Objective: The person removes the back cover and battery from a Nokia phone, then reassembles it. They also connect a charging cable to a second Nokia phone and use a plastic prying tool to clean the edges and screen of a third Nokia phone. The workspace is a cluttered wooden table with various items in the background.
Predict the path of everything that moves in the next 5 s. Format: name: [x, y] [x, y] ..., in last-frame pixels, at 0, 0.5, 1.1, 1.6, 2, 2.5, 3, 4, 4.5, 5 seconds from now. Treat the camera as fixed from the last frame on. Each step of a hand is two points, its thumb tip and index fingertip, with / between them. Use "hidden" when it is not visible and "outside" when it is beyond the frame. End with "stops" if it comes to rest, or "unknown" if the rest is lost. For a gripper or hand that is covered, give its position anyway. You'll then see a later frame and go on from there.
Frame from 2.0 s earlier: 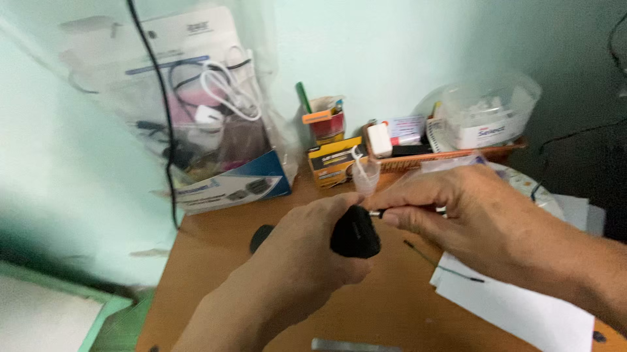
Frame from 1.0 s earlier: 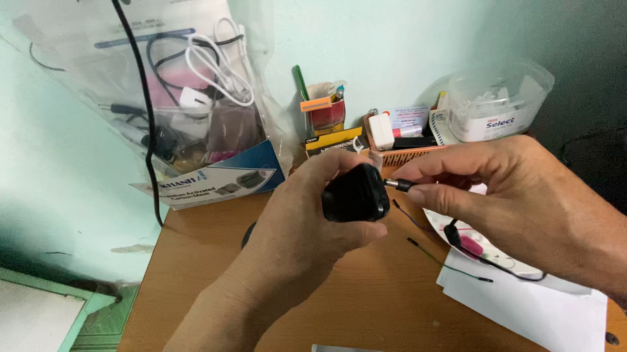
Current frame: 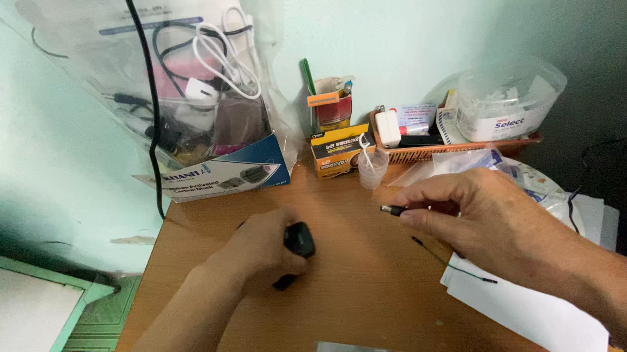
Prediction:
black Nokia phone with grey screen: [298, 241] [257, 267] [350, 162] [345, 167] [349, 176] [347, 214] [338, 238] [335, 239] [333, 239] [332, 244]
black charging cable: [396, 210] [374, 223] [450, 217] [446, 219] [429, 231] [397, 257] [378, 238] [477, 259] [481, 260] [460, 260]
left hand: [305, 270]/[296, 234] [267, 299]/[259, 265] [388, 200]/[379, 152] [382, 203]/[373, 156] [381, 215]/[371, 163] [380, 254]/[359, 196] [330, 255]/[339, 234] [331, 271]/[338, 232] [325, 272]/[337, 228] [324, 273]/[337, 231]
right hand: [404, 219]/[388, 203] [380, 231]/[363, 218] [425, 181]/[415, 169] [423, 185]/[409, 172] [409, 197]/[394, 176] [386, 226]/[370, 209] [377, 247]/[363, 234] [357, 252]/[353, 235] [358, 251]/[356, 235] [361, 258]/[352, 244]

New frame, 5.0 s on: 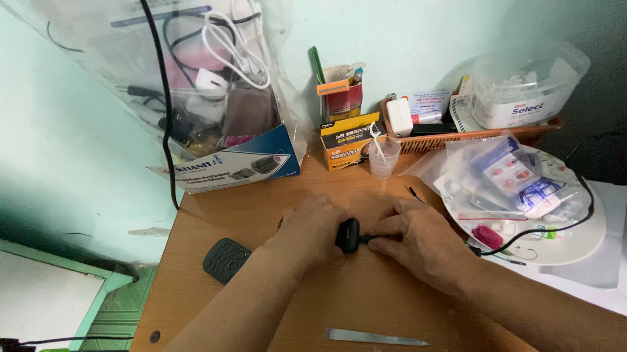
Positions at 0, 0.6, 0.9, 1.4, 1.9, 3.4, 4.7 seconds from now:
black Nokia phone with grey screen: [345, 235] [335, 237] [336, 237] [338, 235] [337, 237] [309, 238] [321, 241]
black Nokia phone with rounded keypad: [228, 261] [228, 261] [228, 261] [228, 261] [228, 261] [253, 286] [214, 278]
black charging cable: [476, 251] [469, 256] [470, 257] [470, 258] [471, 259] [453, 263] [447, 257]
flat silver prying tool: [375, 337] [375, 337] [375, 337] [375, 337] [375, 337] [356, 344] [373, 338]
left hand: [336, 263]/[350, 222] [328, 266]/[342, 225] [330, 264]/[342, 224] [332, 263]/[342, 223] [335, 267]/[341, 219] [247, 315]/[258, 266] [299, 245]/[329, 219]
right hand: [373, 248]/[364, 234] [365, 253]/[359, 239] [364, 253]/[359, 237] [362, 254]/[363, 236] [362, 260]/[364, 233] [377, 343]/[383, 339] [351, 266]/[345, 246]

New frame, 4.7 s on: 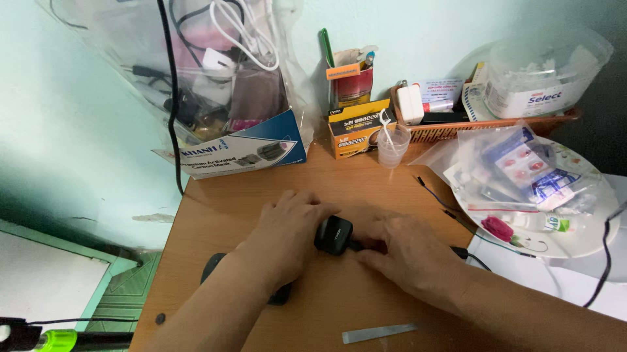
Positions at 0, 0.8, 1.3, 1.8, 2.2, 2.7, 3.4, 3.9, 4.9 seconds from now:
black Nokia phone with rounded keypad: [218, 269] [262, 282] [290, 241] [354, 179] [361, 186] [361, 151] [349, 150] [342, 154] [374, 150]
flat silver prying tool: [379, 332] [366, 343] [433, 240] [434, 195] [394, 161] [399, 147] [391, 158] [383, 159] [426, 186]
left hand: [304, 237]/[335, 210] [263, 312]/[268, 261] [305, 267]/[299, 220] [371, 182]/[367, 142] [352, 125]/[380, 144] [346, 91]/[363, 106] [376, 118]/[356, 111] [370, 120]/[348, 117] [338, 100]/[361, 114]
right hand: [357, 260]/[351, 239] [384, 345]/[393, 338] [411, 220]/[396, 211] [418, 160]/[408, 178] [413, 153]/[410, 198] [420, 149]/[408, 158] [396, 164]/[416, 182] [396, 172]/[395, 182] [414, 159]/[390, 164]

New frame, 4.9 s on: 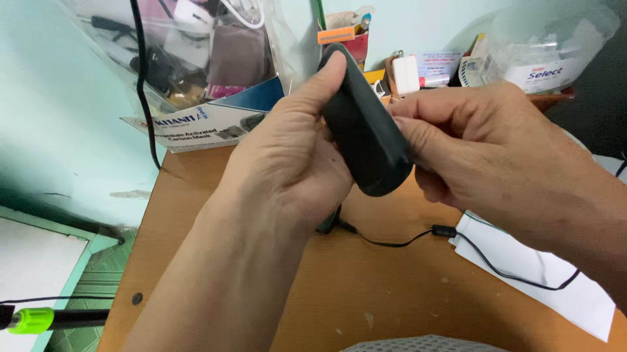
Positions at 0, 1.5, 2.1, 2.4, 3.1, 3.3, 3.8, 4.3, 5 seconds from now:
black Nokia phone with rounded keypad: [362, 121] [295, 164] [284, 113] [294, 111] [295, 120] [291, 116] [334, 68] [348, 63] [353, 72]
flat silver prying tool: [414, 161] [402, 163] [348, 127] [353, 129] [352, 142] [350, 142] [432, 186] [389, 32] [390, 28]
left hand: [325, 64]/[351, 83] [293, 127]/[289, 132] [278, 63]/[290, 82] [299, 70]/[313, 82] [303, 81]/[316, 93] [302, 84]/[301, 90] [347, 16]/[349, 41] [388, 31]/[377, 41] [403, 42]/[386, 43]
right hand: [403, 131]/[379, 137] [369, 133]/[367, 170] [367, 147]/[350, 164] [365, 148]/[339, 148] [350, 157]/[338, 168] [370, 163]/[377, 197] [390, 118]/[385, 154] [423, 44]/[400, 66] [420, 43]/[381, 34]

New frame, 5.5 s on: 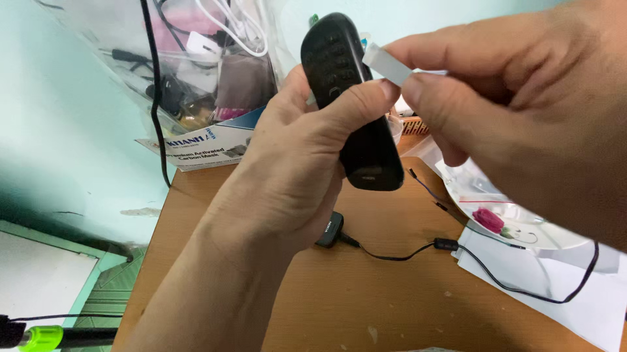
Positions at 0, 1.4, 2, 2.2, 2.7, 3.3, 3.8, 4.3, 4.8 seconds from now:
black Nokia phone with rounded keypad: [352, 103] [333, 148] [336, 151] [334, 150] [337, 164] [346, 165] [332, 148] [328, 145] [329, 136]
flat silver prying tool: [390, 66] [375, 127] [373, 131] [376, 135] [368, 138] [368, 142] [369, 155] [353, 149] [358, 145]
left hand: [384, 84]/[382, 76] [368, 144]/[342, 118] [370, 140]/[349, 120] [372, 145]/[350, 122] [343, 118]/[346, 134] [344, 113]/[354, 133] [328, 99]/[329, 117] [327, 98]/[315, 122] [328, 84]/[322, 115]
right hand: [414, 81]/[378, 68] [390, 138]/[368, 126] [390, 137]/[376, 138] [392, 138]/[379, 143] [392, 145]/[374, 141] [390, 151]/[365, 145] [397, 167]/[374, 157] [377, 161]/[358, 151] [385, 166]/[367, 152]

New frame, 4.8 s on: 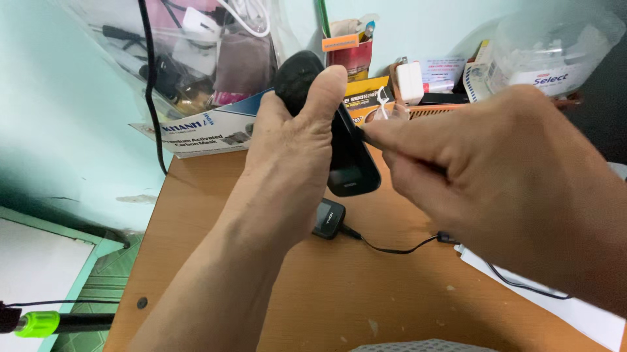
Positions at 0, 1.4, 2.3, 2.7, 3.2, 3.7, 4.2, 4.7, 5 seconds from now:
black Nokia phone with rounded keypad: [333, 125] [326, 106] [322, 99] [317, 99] [325, 98] [340, 36] [347, 33] [338, 42] [342, 49]
flat silver prying tool: [364, 135] [360, 111] [367, 125] [368, 117] [365, 123] [408, 60] [412, 59] [402, 61] [408, 72]
left hand: [334, 70]/[325, 103] [346, 79]/[329, 80] [352, 70]/[348, 72] [340, 62]/[340, 79] [357, 70]/[346, 69] outside/[369, 10] outside/[356, 11] [358, 18]/[354, 32] [366, 33]/[367, 49]
right hand: [392, 158]/[374, 143] [385, 141]/[362, 108] [406, 148]/[376, 125] [387, 135]/[375, 139] [412, 160]/[386, 125] [445, 82]/[404, 62] [442, 77]/[411, 59] [424, 86]/[391, 69] [434, 87]/[414, 87]

